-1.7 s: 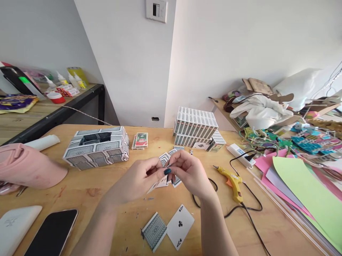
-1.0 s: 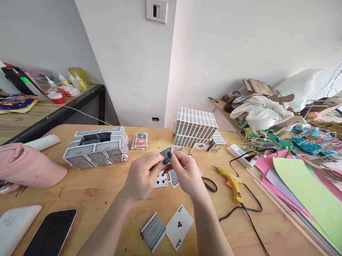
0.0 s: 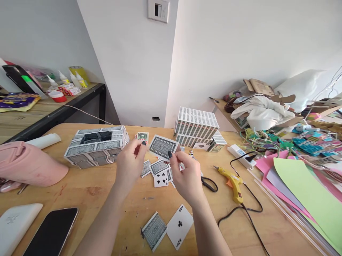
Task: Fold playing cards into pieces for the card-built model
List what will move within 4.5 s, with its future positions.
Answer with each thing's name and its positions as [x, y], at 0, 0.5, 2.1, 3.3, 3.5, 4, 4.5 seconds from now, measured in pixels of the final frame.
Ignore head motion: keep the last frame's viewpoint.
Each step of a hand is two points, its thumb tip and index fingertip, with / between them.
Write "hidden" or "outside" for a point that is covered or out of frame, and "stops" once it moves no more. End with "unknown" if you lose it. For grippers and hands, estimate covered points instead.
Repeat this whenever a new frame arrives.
left hand: [142, 146]/[143, 152] [161, 154]/[152, 165] unknown
right hand: [174, 155]/[173, 168] [178, 155]/[178, 167] [189, 150]/[193, 156] [169, 158]/[165, 162] [171, 155]/[169, 165] [180, 152]/[177, 162] [199, 150]/[195, 158]

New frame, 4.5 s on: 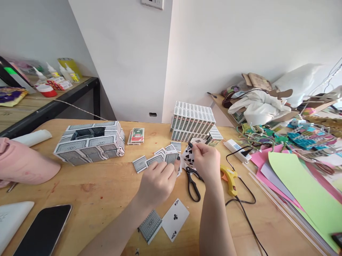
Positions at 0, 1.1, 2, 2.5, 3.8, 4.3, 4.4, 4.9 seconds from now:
nine of spades card: [189, 156] [177, 164] [143, 192] stops
four of spades card: hidden [152, 152] hidden hidden hidden [171, 141] [170, 141] [168, 142]
five of spades card: hidden [153, 175] hidden hidden hidden [165, 160] [161, 160] [159, 158]
left hand: [176, 167]/[171, 178] [144, 149]/[143, 158] [155, 146]/[153, 158] [165, 155]/[165, 165] [129, 158]/[138, 154] [142, 145]/[143, 151] [141, 148]/[144, 146] [136, 140]/[143, 147]
right hand: [194, 145]/[191, 153] [186, 148]/[184, 155] [162, 153]/[152, 152] [173, 148]/[167, 152] unknown

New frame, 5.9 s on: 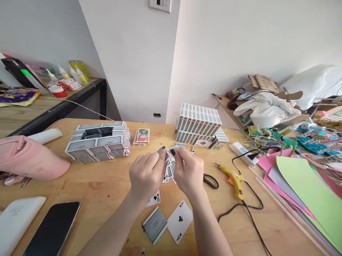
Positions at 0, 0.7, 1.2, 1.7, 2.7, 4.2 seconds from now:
four of spades card: [171, 158] [203, 162] [208, 155] [173, 181] stops
five of spades card: [167, 165] [185, 168] [164, 159] [167, 165] [157, 160] [181, 154]
left hand: [166, 158]/[166, 158] [186, 172]/[180, 186] [162, 156]/[158, 166] [162, 156]/[155, 165] [152, 146]/[150, 156] [163, 160]/[171, 159]
right hand: [178, 153]/[171, 156] [208, 147]/[205, 151] [216, 147]/[215, 142] [174, 155]/[169, 151] [188, 161]/[180, 170] [196, 139]/[190, 147]

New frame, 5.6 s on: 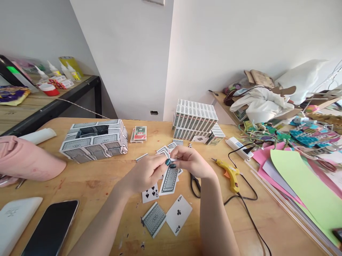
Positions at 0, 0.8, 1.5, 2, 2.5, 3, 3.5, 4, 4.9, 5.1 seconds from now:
five of spades card: [169, 178] [166, 173] [166, 162] [166, 165] [162, 156] [155, 145] [161, 142] [195, 129] [159, 165] [159, 165]
left hand: [165, 163]/[158, 172] [166, 158]/[158, 168] [160, 154]/[158, 163] [164, 159]/[159, 170] [159, 157]/[153, 168] [164, 158]/[160, 168] [149, 148]/[148, 159] [96, 135]/[99, 135] [144, 153]/[140, 156] [148, 149]/[144, 154]
right hand: [171, 165]/[174, 162] [169, 159]/[171, 159] [175, 158]/[175, 166] [168, 160]/[174, 158] [189, 139]/[189, 134] [165, 148]/[171, 160] [171, 147]/[176, 161] [203, 141]/[200, 153] [176, 143]/[183, 152] [172, 143]/[173, 149]

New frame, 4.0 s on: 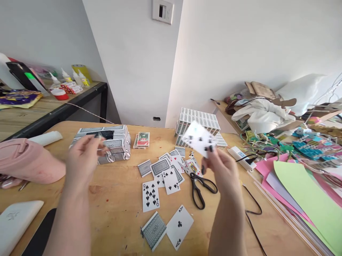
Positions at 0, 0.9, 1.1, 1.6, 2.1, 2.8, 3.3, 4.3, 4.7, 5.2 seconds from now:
five of spades card: [199, 139] [162, 173] [162, 173] [162, 173] [162, 173] [162, 173] [162, 173] [161, 171] [143, 178] [141, 186]
seven of spades card: [159, 181] [159, 181] [159, 181] [159, 181] [159, 181] [159, 181] [159, 181] [159, 181] [159, 181] [164, 169]
left hand: [103, 140]/[106, 140] [148, 160]/[144, 163] [152, 156]/[148, 161] unknown
right hand: [206, 151]/[204, 163] [180, 151]/[187, 161] [176, 151]/[177, 157] [166, 161]/[162, 152] [183, 162]/[166, 156] [194, 177]/[191, 173] [192, 178]/[187, 175] [168, 177]/[168, 190] [166, 173]/[159, 162] [169, 164]/[170, 171]

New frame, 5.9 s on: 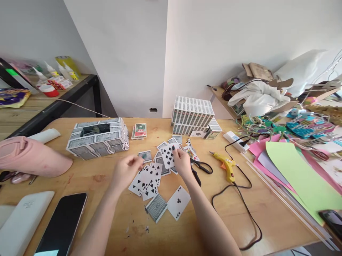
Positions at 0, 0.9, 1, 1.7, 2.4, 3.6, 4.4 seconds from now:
seven of spades card: [169, 156] [160, 150] [160, 150] hidden hidden hidden hidden
ace of clubs card: [178, 203] [178, 203] [177, 203] [174, 166] hidden hidden hidden
folded blue-backed card piece: [157, 207] [156, 176] [156, 179] [153, 155] hidden hidden hidden
blue-backed playing card: hidden [174, 165] [174, 165] [174, 165] [174, 165] [169, 163] [152, 158]
left hand: [145, 157]/[142, 166] [161, 181]/[160, 164] [158, 186]/[160, 169] [149, 146]/[149, 153] [166, 169]/[167, 152] [154, 158]/[160, 157] [157, 148]/[155, 152]
right hand: [174, 148]/[177, 159] [183, 196]/[181, 190] [181, 198]/[181, 190] [176, 163]/[176, 169] [179, 148]/[179, 146] [177, 158]/[175, 155] [164, 153]/[158, 153]

